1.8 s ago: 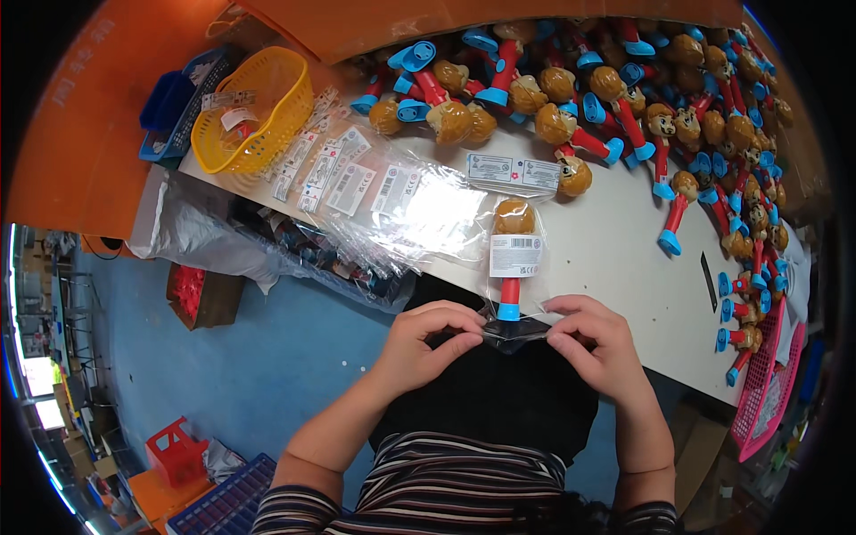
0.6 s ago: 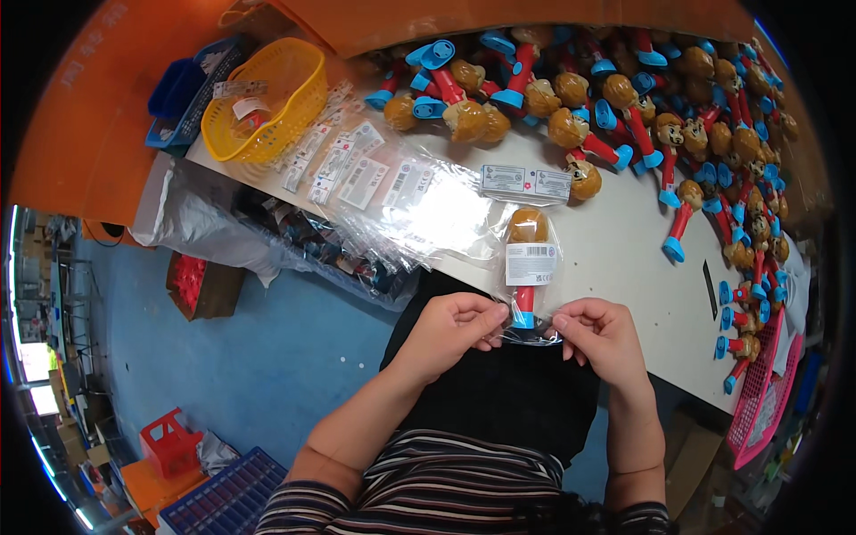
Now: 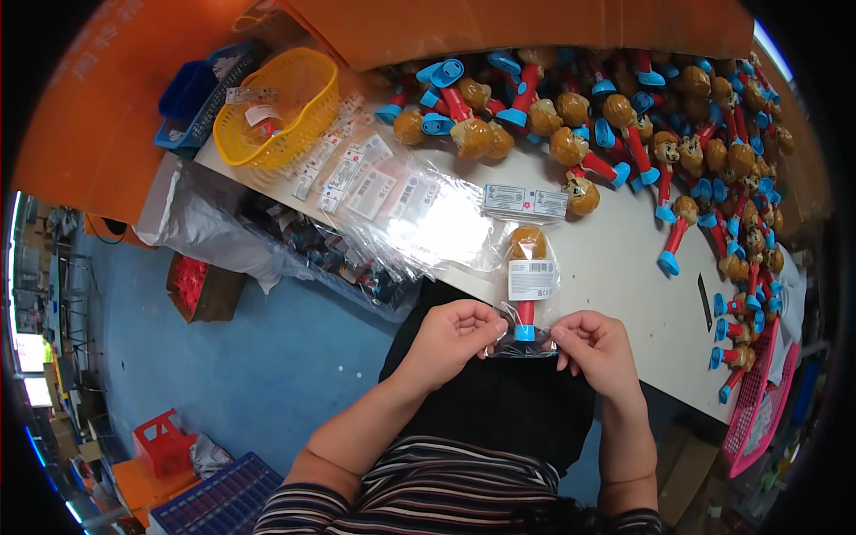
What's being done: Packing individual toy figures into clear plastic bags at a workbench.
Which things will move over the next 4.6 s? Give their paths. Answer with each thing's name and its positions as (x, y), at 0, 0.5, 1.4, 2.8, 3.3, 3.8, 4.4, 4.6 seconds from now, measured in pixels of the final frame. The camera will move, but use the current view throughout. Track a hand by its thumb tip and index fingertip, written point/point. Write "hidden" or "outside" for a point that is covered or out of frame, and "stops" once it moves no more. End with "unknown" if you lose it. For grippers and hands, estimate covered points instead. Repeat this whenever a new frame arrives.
bagged toy figure: (528, 278) (522, 278) (265, 88) hidden hidden hidden hidden hidden
left hand: (500, 325)/(501, 326) (506, 330)/(500, 306) (271, 96)/(266, 102) (303, 207)/(306, 205) (366, 220)/(342, 196) (502, 265)/(502, 249) (512, 284)/(504, 260) (499, 275)/(498, 262)
right hand: (556, 330)/(551, 333) (545, 336)/(541, 341) (562, 316)/(555, 319) (572, 318)/(567, 320) (567, 313)/(560, 318) (558, 297)/(548, 291) (519, 248)/(517, 258) (534, 249)/(529, 256)

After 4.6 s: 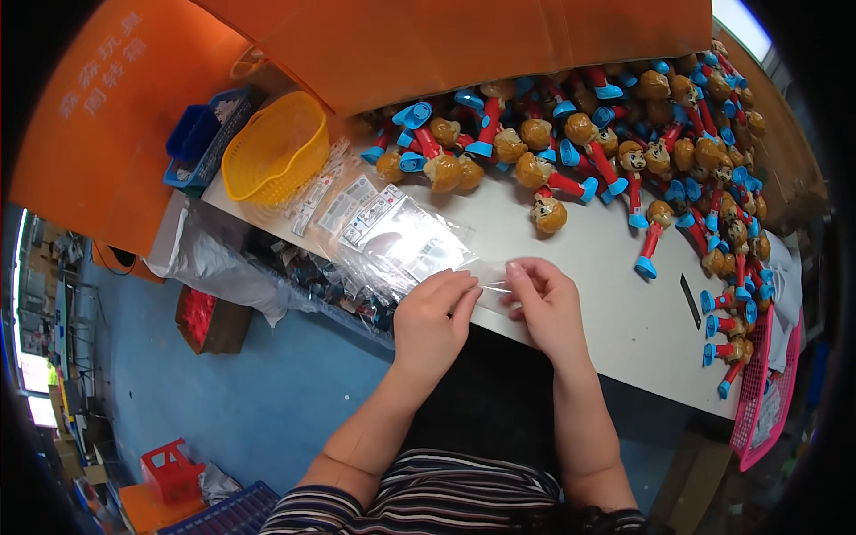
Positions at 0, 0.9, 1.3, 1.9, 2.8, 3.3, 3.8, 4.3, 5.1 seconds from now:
clear plastic bag with label: (425, 247) (428, 279) (459, 262) (475, 261) (470, 257) (476, 254) (465, 245) (472, 242) (471, 267)
red toy figure with brown head and blue feet: (555, 179) (555, 179) (555, 179) (555, 179) (555, 179) (567, 181) (563, 313) (545, 302) (523, 325)
left hand: (477, 294)/(475, 282) (482, 312)/(484, 293) (471, 253)/(477, 235) (497, 319)/(496, 298) (493, 312)/(494, 296) (504, 308)/(504, 306) (504, 290)/(500, 288) (514, 292)/(515, 286) (520, 318)/(522, 312)
right hand: (508, 267)/(506, 275) (499, 315)/(490, 318) (488, 326)/(487, 313) (508, 292)/(515, 308) (504, 287)/(513, 305) (579, 204)/(578, 180) (572, 334)/(568, 321) (557, 327)/(564, 307) (528, 355)/(541, 323)

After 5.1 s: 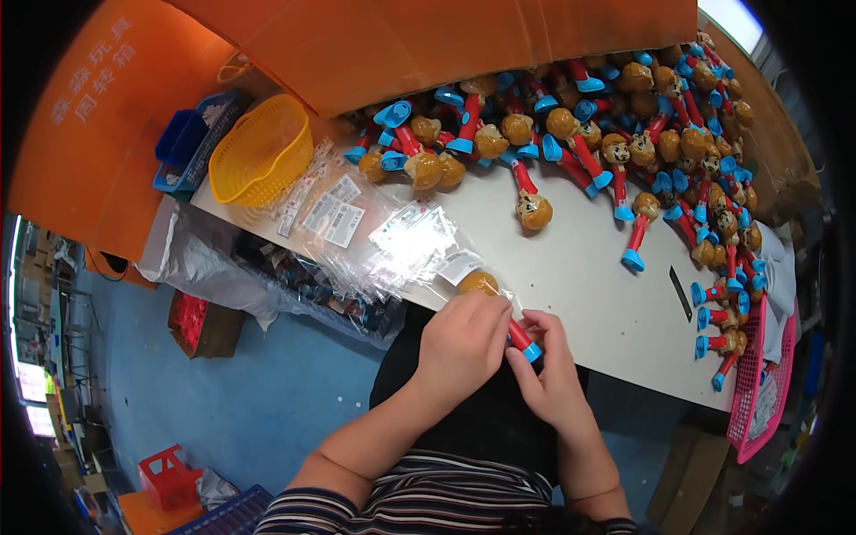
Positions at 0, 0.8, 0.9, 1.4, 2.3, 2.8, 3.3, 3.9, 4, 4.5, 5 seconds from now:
clear plastic bag with label: (453, 263) (444, 267) (442, 268) (438, 268) (453, 259) (460, 253) (460, 240) (459, 242) (459, 243) (462, 243) (454, 249)
red toy figure with brown head and blue feet: (506, 320) (469, 299) (469, 298) (451, 284) (450, 260) (454, 256) (455, 243) (454, 247) (454, 247) (461, 245) (454, 247)
left hand: (504, 313)/(505, 307) (494, 322)/(493, 316) (494, 323)/(492, 315) (488, 321)/(488, 314) (464, 338)/(465, 327) (468, 329)/(431, 272) (462, 310)/(445, 272) (463, 314)/(454, 283) (463, 315)/(454, 284) (459, 317)/(451, 289) (438, 316)/(432, 295)
right hand: (514, 351)/(526, 318) (511, 347)/(521, 332) (512, 348)/(522, 339) (500, 333)/(505, 327) (501, 323)/(509, 306) (487, 338)/(496, 322) (478, 301)/(497, 286) (474, 301)/(492, 289) (476, 302)/(494, 290) (473, 296)/(493, 288) (511, 328)/(519, 311)

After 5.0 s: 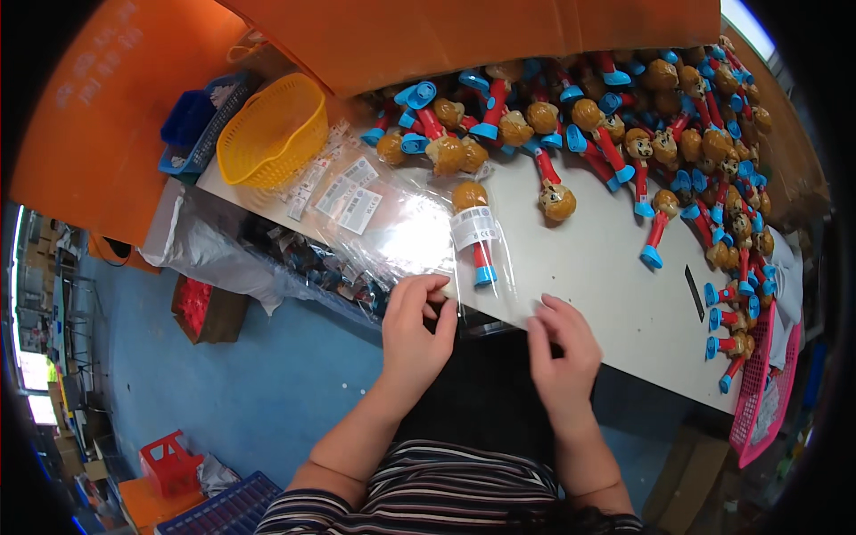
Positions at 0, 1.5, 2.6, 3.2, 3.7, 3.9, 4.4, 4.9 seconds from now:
red toy figure with brown head and blue feet: (477, 234) (480, 236) (475, 239) (481, 239) (480, 241) (482, 240) (484, 247) (491, 249)
clear adhesive backing strip: hidden (506, 329) (373, 305) hidden hidden hidden hidden hidden
left hand: (456, 306)/(451, 284) (505, 350)/(505, 342) (326, 306)/(325, 312) (276, 127)/(268, 110) (462, 331)/(478, 310) (468, 327)/(475, 315) (456, 327)/(457, 319) (458, 314)/(459, 306)
right hand: (530, 321)/(539, 303) (525, 301)/(517, 308) (523, 302)/(517, 313) (531, 307)/(523, 318) (541, 315)/(532, 296) (529, 319)/(522, 305) (531, 316)/(534, 311) (533, 304)/(538, 311)

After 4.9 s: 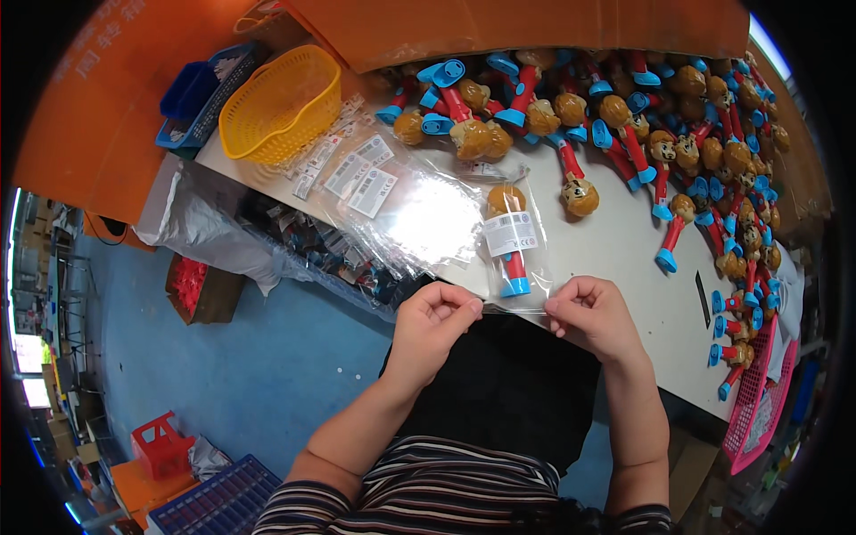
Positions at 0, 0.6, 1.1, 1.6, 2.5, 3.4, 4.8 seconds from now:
clear plastic bag with label: (510, 237) (520, 245) (517, 253) (519, 255) (537, 282) (518, 282) (544, 306)
red toy figure with brown head and blue feet: (511, 241) (521, 250) (518, 255) (522, 258) (540, 282) (522, 281) (549, 301)
left hand: (474, 306)/(475, 298) (493, 301)/(487, 286) (490, 316)/(479, 300) (501, 321)/(499, 311) (513, 255)/(471, 226) (488, 231)/(514, 220) (509, 244)/(515, 248)
right hand: (551, 300)/(554, 307) (558, 311)/(559, 300) (558, 314)/(550, 303) (562, 311)/(558, 310) (551, 336)/(559, 303) (547, 340)/(562, 305) (564, 360)/(550, 321)

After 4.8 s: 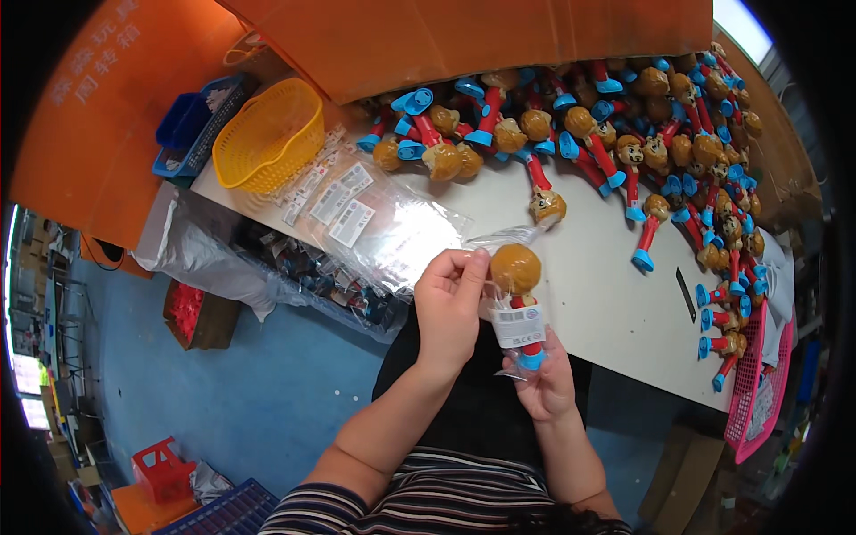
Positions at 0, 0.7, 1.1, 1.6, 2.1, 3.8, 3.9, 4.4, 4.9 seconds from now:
clear plastic bag with label: (519, 313) (514, 304) (514, 303) (515, 299) (532, 312) (513, 290) (515, 293) (519, 299) (505, 291)
red toy figure with brown head and blue feet: (523, 308) (520, 304) (517, 303) (518, 299) (536, 310) (517, 288) (519, 289) (521, 295) (509, 291)
left hand: (479, 257)/(486, 260) (506, 261)/(499, 250) (517, 271)/(519, 257) (512, 268)/(518, 251) (498, 255)/(516, 251) (500, 255)/(490, 237) (500, 257)/(494, 239) (516, 266)/(482, 229) (497, 248)/(469, 227)
right hand: (543, 363)/(528, 328) (511, 367)/(526, 330) (532, 353)/(534, 330) (507, 359)/(530, 312) (542, 370)/(524, 332) (537, 344)/(532, 317) (540, 342)/(528, 318) (539, 355)/(532, 325) (539, 352)/(534, 331)

